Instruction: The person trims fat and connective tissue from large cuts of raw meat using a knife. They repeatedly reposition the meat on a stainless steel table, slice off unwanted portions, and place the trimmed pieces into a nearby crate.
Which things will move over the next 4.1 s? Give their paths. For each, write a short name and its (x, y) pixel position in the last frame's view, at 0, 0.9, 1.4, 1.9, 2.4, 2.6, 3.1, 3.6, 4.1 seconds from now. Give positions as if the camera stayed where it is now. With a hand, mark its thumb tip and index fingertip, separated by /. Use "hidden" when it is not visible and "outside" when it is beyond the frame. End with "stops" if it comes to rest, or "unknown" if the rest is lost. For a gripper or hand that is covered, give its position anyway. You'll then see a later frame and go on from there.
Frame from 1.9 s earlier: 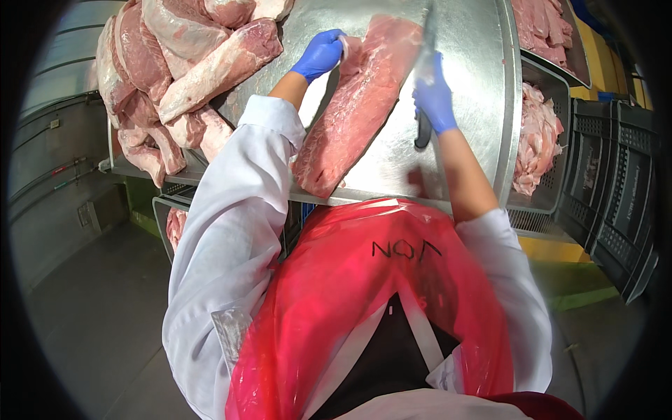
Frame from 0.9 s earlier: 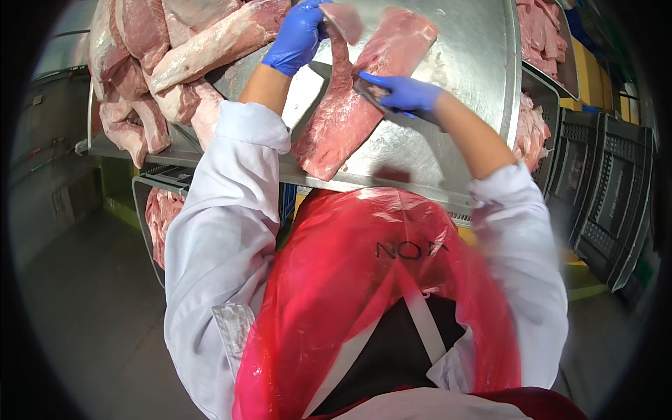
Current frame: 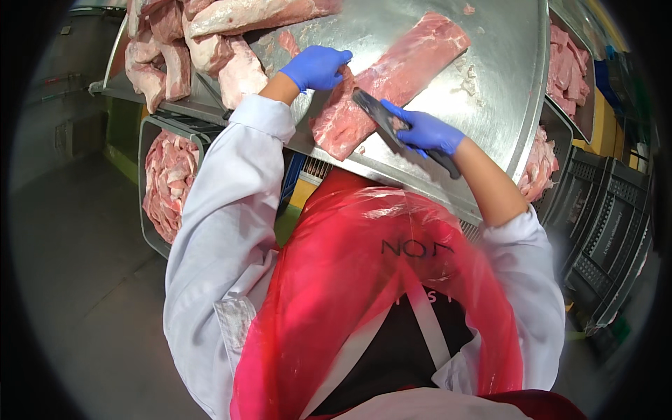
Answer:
black-handled butcher knife: (399, 130) (336, 123) (454, 72) (455, 59) (450, 91) (449, 116) (474, 81) (439, 69) (437, 66)
long boneless pork loin: (388, 86) (388, 86) (388, 86) (373, 70) (381, 75) (385, 76) (408, 75) (409, 79) (403, 82)
long reddish meat strip: (342, 80) (253, 86) (125, 210) hidden hidden hidden hidden hidden hidden
left hand: (340, 77)/(346, 63) (211, 80)/(216, 51) (105, 235)/(99, 226) (377, 100)/(370, 63) (374, 105)/(378, 71) (373, 106)/(373, 79) (427, 43)/(415, 41) (433, 44)/(422, 48) (429, 41)/(418, 38)
right hand: (395, 130)/(377, 100) (345, 131)/(317, 109) (450, 82)/(454, 52) (454, 61)/(457, 38) (446, 85)/(452, 61) (452, 128)/(452, 98) (465, 86)/(483, 67) (440, 72)/(444, 48) (445, 83)/(439, 51)

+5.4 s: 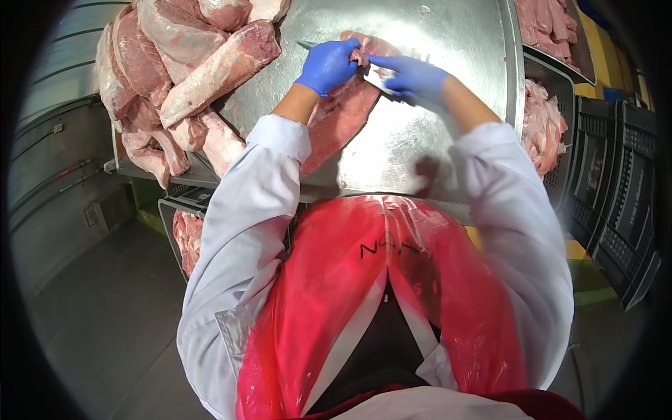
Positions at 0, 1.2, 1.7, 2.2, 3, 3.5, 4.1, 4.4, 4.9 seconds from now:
black-handled butcher knife: (376, 79) (320, 134) (376, 68) (416, 87) (514, 187) (484, 124) (475, 124) (440, 209) (492, 135)
long boneless pork loin: (342, 107) (329, 111) (329, 111) (328, 108) (393, 108) (388, 86) (379, 87) (380, 85) (381, 79)
pink meat strip: (359, 55) (266, 86) (168, 254) hidden hidden hidden hidden hidden hidden
left hand: (353, 54)/(356, 47) (249, 84)/(254, 68) (142, 266)/(143, 263) (323, 143)/(298, 115) (433, 140)/(451, 110) (444, 100)/(439, 67) (436, 78)/(427, 73) (433, 72)/(424, 65) (466, 81)/(455, 76)
right hand: (393, 85)/(368, 57) (331, 143)/(309, 121) (370, 73)/(363, 42) (416, 103)/(426, 67) (499, 201)/(526, 185) (476, 127)/(501, 110) (461, 131)/(488, 111) (437, 206)/(459, 179) (484, 134)/(510, 117)

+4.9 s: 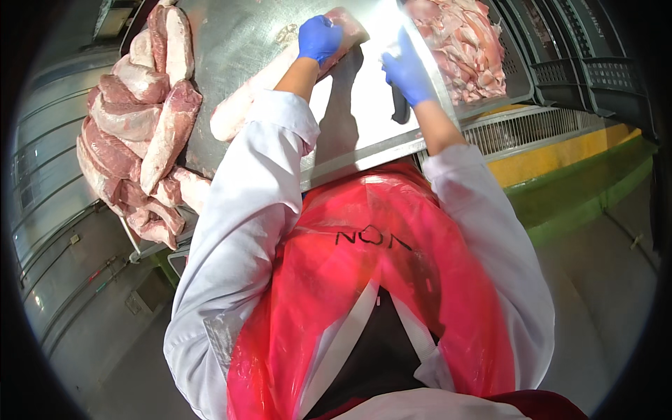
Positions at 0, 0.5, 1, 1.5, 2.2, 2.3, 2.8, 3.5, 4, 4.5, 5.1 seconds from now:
black-handled butcher knife: (394, 52) (353, 49) (339, 68) (362, 119) (336, 92) (302, 62) (313, 95) (265, 121) (249, 141) (258, 126) (305, 30)
thin strip of sinew: hidden hidden (309, 40) (252, 76) hidden hidden hidden hidden hidden hidden hidden
long fatty strip: hidden hidden hidden hidden hidden hidden (255, 81) (219, 95) (207, 98) (369, 5) hidden
left hand: (340, 26)/(332, 29) (334, 24)/(330, 31) (301, 20)/(301, 18) (219, 74)/(218, 74) (309, 66)/(307, 65) (304, 56)/(303, 55) (273, 41)/(274, 40) (222, 55)/(221, 54) (212, 37)/(209, 35) (463, 56)/outside (292, 82)/(293, 82)
right hand: (384, 56)/(401, 26) (354, 56)/(347, 25) (343, 79)/(330, 51) (376, 123)/(361, 94) (339, 95)/(325, 71) (322, 87)/(314, 72) (323, 109)/(316, 89) (269, 129)/(261, 102) (254, 152)/(249, 123) (260, 139)/(254, 113) (315, 40)/(295, 16)

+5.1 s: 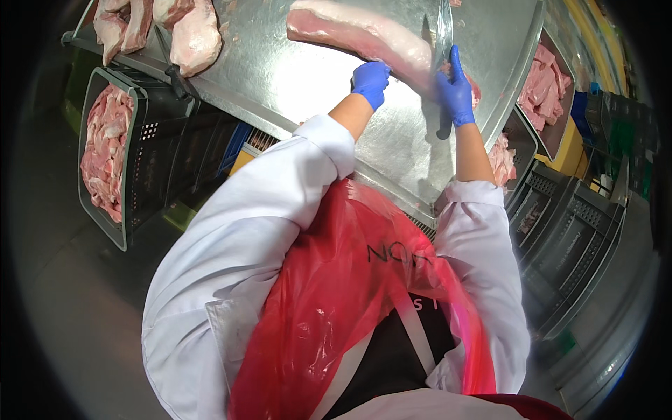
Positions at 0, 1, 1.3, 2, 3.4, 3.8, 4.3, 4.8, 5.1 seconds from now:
black-handled butcher knife: (445, 61) (371, 53) (397, 77) (416, 121) (275, 165) (243, 30) (400, 115) (324, 146) (295, 161)
honing steel with black handle: (171, 67) (171, 67) (171, 67) (171, 67) (234, 120) (212, 126) (154, 84) (177, 146) (170, 138)
left hand: (384, 64)/(385, 67) (381, 71)/(385, 74) (378, 73)/(383, 76) (108, 136)/(102, 142) (217, 168)/(218, 158) (208, 161)/(212, 162) (163, 151)/(161, 138) (181, 176)/(183, 154) (203, 136)/(202, 133)
right hand: (439, 73)/(456, 48) (395, 70)/(375, 45) (428, 91)/(399, 74) (425, 148)/(425, 113) (280, 163)/(266, 124) (242, 63)/(254, 25) (368, 129)/(368, 110) (329, 166)/(335, 168) (312, 180)/(318, 183)

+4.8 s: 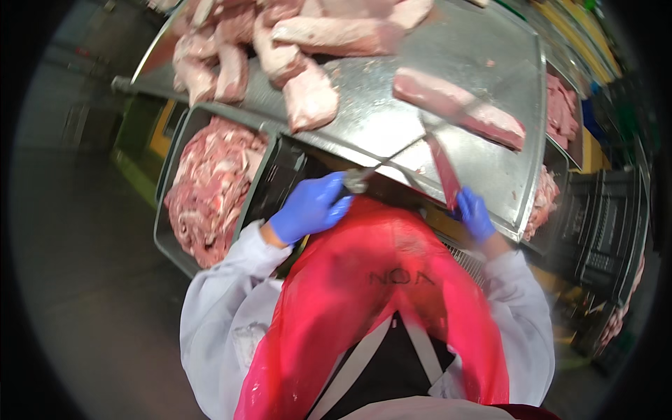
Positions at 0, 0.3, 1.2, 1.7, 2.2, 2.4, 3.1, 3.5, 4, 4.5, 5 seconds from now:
black-handled butcher knife: (447, 178) (432, 190) (513, 149) (504, 159) (498, 162) (522, 197) (508, 150) (500, 158) (510, 158) (499, 146) (488, 142)
long boneless pork loin: (460, 107) (460, 107) (460, 107) (463, 111) (462, 109) (480, 114) (478, 114) (488, 118) (483, 116) stops
honing steel with black handle: (404, 150) (337, 165) (391, 50) stops
left hand: (349, 198)/(355, 178) (346, 175)/(343, 174) (329, 74)/(312, 60) (447, 95)/(442, 87) (449, 93)/(443, 86) (494, 116)/(492, 108) (511, 123)/(504, 120) (516, 113)/(509, 109) (516, 102)/(507, 97) (520, 104)/(512, 97) (524, 99)/(515, 94)
right hand: (455, 191)/(456, 195) (450, 200)/(450, 205) (509, 154)/(521, 147) (504, 157)/(514, 154) (494, 166)/(505, 157) (518, 205)/(529, 197) (506, 156)/(515, 141) (500, 159)/(505, 143) (507, 155)/(518, 141) (499, 146)/(505, 128) (488, 146)/(493, 129)

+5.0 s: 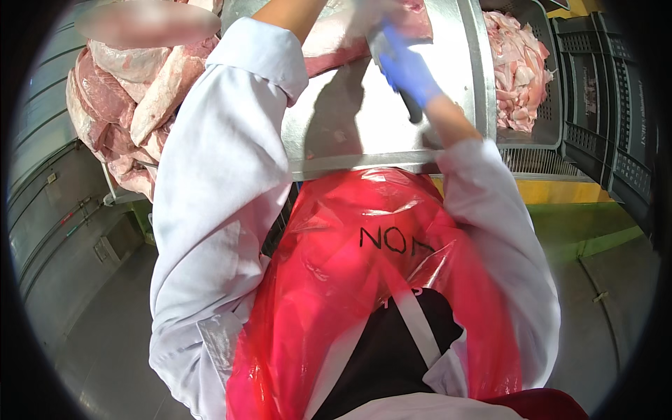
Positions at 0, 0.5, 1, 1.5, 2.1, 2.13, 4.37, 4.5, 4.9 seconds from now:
black-handled butcher knife: (386, 58) (381, 87) (356, 53) (366, 43) (326, 63) (328, 73) (289, 109) (357, 100) (411, 113)
long boneless pork loin: (336, 37) (324, 41) (317, 40) (320, 39) (312, 42) (309, 43) (295, 50) (295, 50) hidden
wide sheet of pork fat: hidden hidden hidden hidden hidden hidden hidden (155, 114) (524, 67)
left hand: outside outside outside (293, 42)/(298, 20) (280, 9)/outside (278, 9)/outside unknown
right hand: (388, 66)/(387, 34) (383, 87)/(380, 55) (356, 65)/(356, 33) (357, 37)/(361, 5) (327, 72)/(327, 37) (328, 79)/(327, 44) (299, 127)/(291, 94) (369, 118)/(360, 88) (420, 132)/(421, 98)

